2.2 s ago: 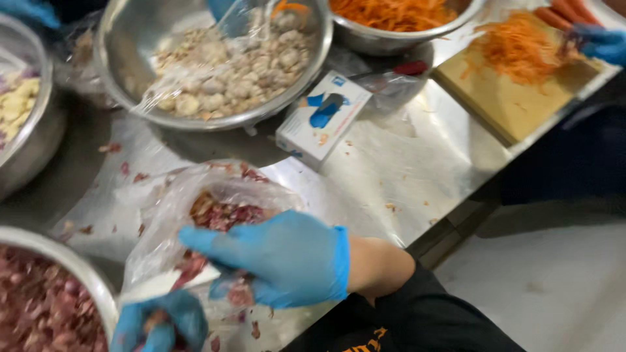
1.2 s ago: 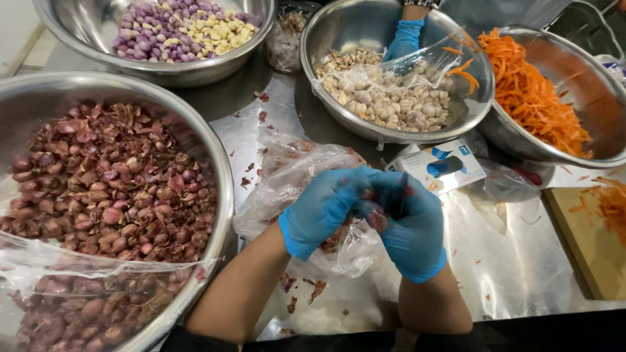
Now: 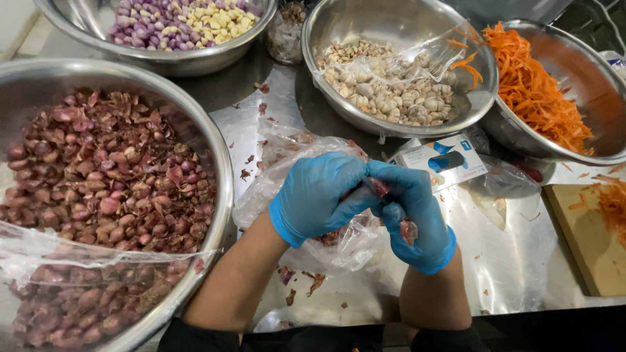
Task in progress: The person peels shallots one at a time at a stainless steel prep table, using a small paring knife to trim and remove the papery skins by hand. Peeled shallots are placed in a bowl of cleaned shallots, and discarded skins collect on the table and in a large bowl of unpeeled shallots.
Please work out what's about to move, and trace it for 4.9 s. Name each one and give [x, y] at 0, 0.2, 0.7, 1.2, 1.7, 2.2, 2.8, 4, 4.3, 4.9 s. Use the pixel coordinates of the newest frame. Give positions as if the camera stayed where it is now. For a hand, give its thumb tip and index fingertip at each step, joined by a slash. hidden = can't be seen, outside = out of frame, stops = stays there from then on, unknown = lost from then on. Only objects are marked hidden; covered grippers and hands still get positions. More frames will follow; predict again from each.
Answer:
paring knife: [376, 187] [372, 183] [393, 166] [393, 144] [399, 151] [392, 157] [388, 137] [374, 144] [382, 132] [372, 126]
small shallot: hidden hidden [372, 169] [379, 138] [383, 141] [369, 148] [360, 142] [356, 144] [358, 135] [363, 123]
handful of unpeeled shallots: [342, 195] [342, 190] [342, 179] [352, 167] [351, 169] [345, 163] [333, 154] [332, 157] [331, 149] [331, 135]
left hand: [376, 196]/[372, 182] [373, 194]/[368, 178] [380, 185]/[371, 172] [374, 150]/[366, 118] [380, 161]/[380, 126] [372, 159]/[374, 141] [361, 145]/[365, 152] [358, 147]/[363, 149] [359, 140]/[365, 143] [360, 126]/[370, 130]
right hand: [387, 201]/[381, 172] [380, 200]/[364, 178] [409, 170]/[389, 163] [397, 152]/[394, 148] [412, 154]/[400, 151] [413, 150]/[377, 147] [398, 155]/[406, 105] [384, 152]/[361, 126] [392, 151]/[378, 108] [379, 142]/[373, 115]

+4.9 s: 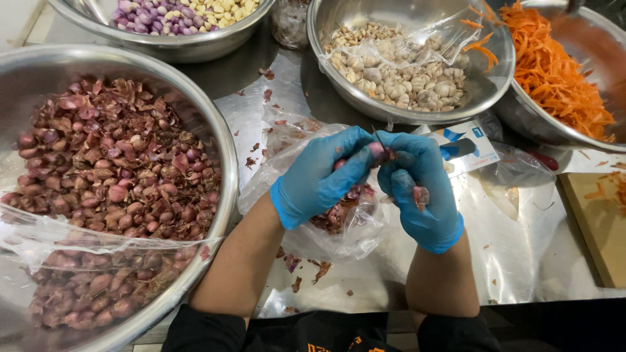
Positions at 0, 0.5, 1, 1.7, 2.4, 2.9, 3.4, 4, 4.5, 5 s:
paring knife: [385, 153] [380, 155] [386, 161] [393, 167] [379, 163] [389, 162] [369, 149] [375, 168] [392, 152] [377, 139]
small shallot: [376, 152] [370, 150] [376, 167] [374, 153] [373, 147] [372, 146] [357, 145] [369, 147] [378, 148] [367, 138]
handful of unpeeled shallots: [339, 164] [343, 167] [345, 177] [339, 166] [339, 163] [337, 163] [340, 165] [347, 176] [343, 170] [341, 159]
left hand: [372, 157]/[382, 158] [373, 156]/[374, 153] [380, 180]/[386, 160] [374, 159]/[373, 146] [374, 164]/[370, 147] [371, 147]/[366, 143] [365, 156]/[361, 147] [376, 173]/[376, 161] [371, 156]/[373, 146] [371, 149]/[371, 134]
right hand: [393, 171]/[387, 140] [389, 171]/[383, 141] [397, 172]/[391, 160] [395, 178]/[396, 124] [392, 182]/[384, 124] [400, 163]/[382, 123] [376, 164]/[374, 122] [389, 179]/[375, 141] [399, 171]/[389, 133] [382, 157]/[378, 117]

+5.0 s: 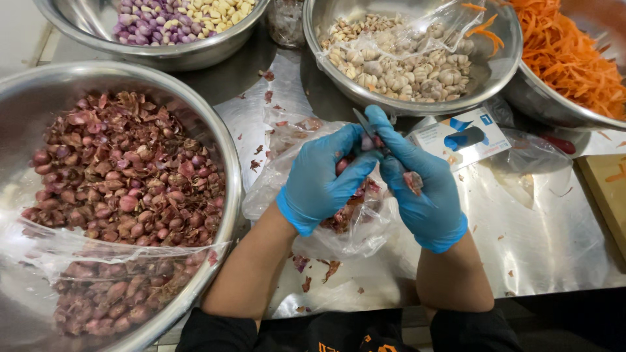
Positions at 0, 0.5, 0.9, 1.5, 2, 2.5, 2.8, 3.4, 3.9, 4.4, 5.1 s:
paring knife: [379, 143] [378, 155] [382, 154] [376, 147] [409, 164] [382, 171] [379, 171] [375, 170] [404, 133] [416, 167] [432, 152]
small shallot: [369, 143] [363, 142] [364, 145] [355, 129] [364, 152] [372, 157] [369, 158] [365, 152] [366, 150] [376, 149] [376, 151]
handful of unpeeled shallots: [343, 166] [339, 166] [337, 169] [328, 156] [328, 169] [340, 174] [338, 178] [334, 173] [337, 174] [340, 172] [343, 168]
left hand: [373, 154]/[373, 138] [365, 154]/[364, 141] [365, 153]/[364, 139] [357, 141]/[359, 130] [368, 163]/[378, 147] [373, 174]/[375, 157] [375, 176]/[371, 167] [369, 164]/[368, 150] [364, 153]/[371, 134] [371, 155]/[378, 149] [380, 161]/[376, 153]
right hand: [386, 161]/[380, 119] [383, 173]/[372, 121] [393, 165]/[381, 128] [382, 160]/[367, 128] [430, 166]/[388, 127] [400, 185]/[387, 132] [395, 182]/[380, 141] [389, 179]/[375, 126] [403, 145]/[400, 101] [376, 162]/[395, 132] [411, 151]/[420, 100]

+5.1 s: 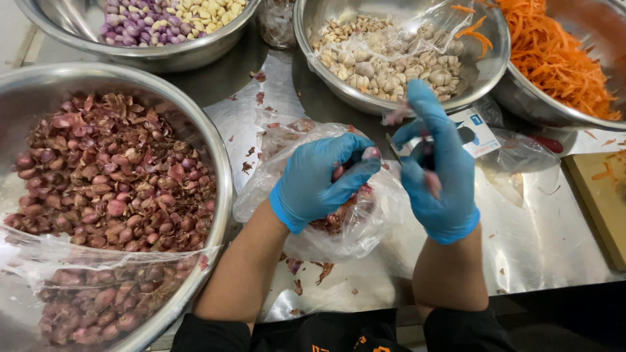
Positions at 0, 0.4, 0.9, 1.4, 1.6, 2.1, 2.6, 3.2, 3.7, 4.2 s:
paring knife: [426, 156] [372, 170] [371, 170] [370, 173] [370, 175] [377, 179] [376, 171] [397, 146] [367, 176] [384, 179]
left hand: [375, 165]/[370, 157] [366, 172]/[362, 158] [363, 173]/[359, 153] [363, 172]/[358, 154] [366, 176]/[362, 159] [368, 179]/[362, 164] [373, 177]/[367, 165] [362, 161]/[377, 147] [358, 177]/[368, 163] [358, 176]/[370, 151]
right hand: [405, 155]/[413, 104] [387, 185]/[375, 136] [384, 180]/[372, 138] [382, 183]/[367, 142] [388, 185]/[373, 146] [397, 195]/[375, 147] [388, 181]/[376, 140] [406, 166]/[399, 116] [386, 185]/[370, 154] [403, 189]/[392, 124]

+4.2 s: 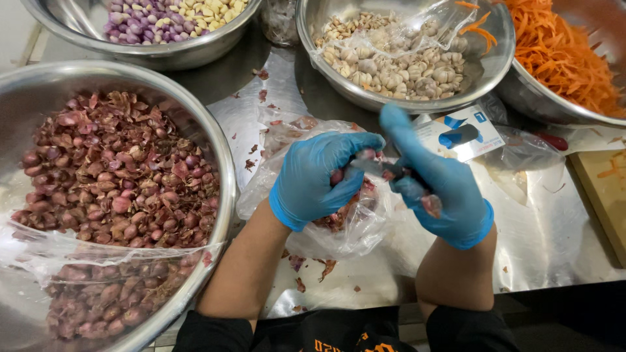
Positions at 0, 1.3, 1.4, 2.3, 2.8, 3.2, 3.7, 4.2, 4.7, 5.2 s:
paring knife: [387, 171] [367, 168] [365, 165] [432, 146] [351, 128] [353, 148] [356, 174] [430, 186] [432, 177] [417, 159]
small shallot: [366, 154] [366, 151] [364, 151] [389, 144] hidden hidden hidden hidden hidden hidden
reddish shallot: hidden hidden hidden hidden hidden hidden [331, 162] [383, 177] [383, 168] [383, 144]
handful of unpeeled shallots: [337, 176] [337, 172] [336, 171] [345, 174] [283, 117] [301, 121] [328, 161] [373, 193] [367, 176] [355, 169]
left hand: [362, 169]/[373, 144] [361, 167]/[372, 140] [362, 165]/[370, 150] [364, 150]/[366, 128] [276, 99]/[287, 98] [281, 90]/[289, 101] [300, 102]/[316, 130] [377, 141]/[382, 154] [365, 131]/[372, 141] [387, 155]/[389, 146]
right hand: [407, 180]/[396, 116] [379, 173]/[379, 123] [379, 170]/[373, 125] [387, 149]/[395, 116] [331, 148]/[321, 127] unknown

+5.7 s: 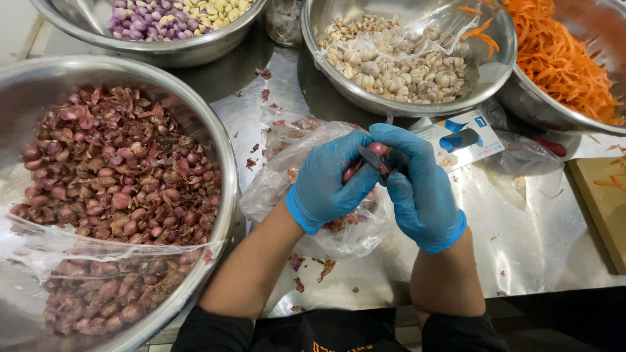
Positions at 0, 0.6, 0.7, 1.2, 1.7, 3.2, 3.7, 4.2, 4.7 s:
paring knife: [380, 166] [376, 163] [376, 162] [382, 159] [399, 140] [374, 155] [369, 153] [390, 154] [386, 161]
reddish shallot: [378, 150] [374, 152] [373, 153] [379, 166] [380, 138] [362, 138] [354, 142] [367, 131] [365, 145]
handful of unpeeled shallots: [350, 173] hidden hidden hidden [345, 169] [334, 162] [330, 162] [333, 151] [337, 159]
left hand: [376, 165]/[380, 155] [371, 168]/[373, 156] [372, 169]/[372, 157] [381, 181]/[382, 159] [376, 147]/[371, 118] [362, 148]/[365, 138] [363, 152]/[361, 136] [364, 141]/[369, 123] [371, 154]/[380, 148]
right hand: [390, 174]/[384, 132] [387, 166]/[377, 135] [388, 166]/[378, 135] [392, 171]/[383, 151] [407, 145]/[395, 142] [378, 167]/[380, 114] [372, 169]/[367, 124] [402, 151]/[377, 134] [397, 153]/[368, 133]

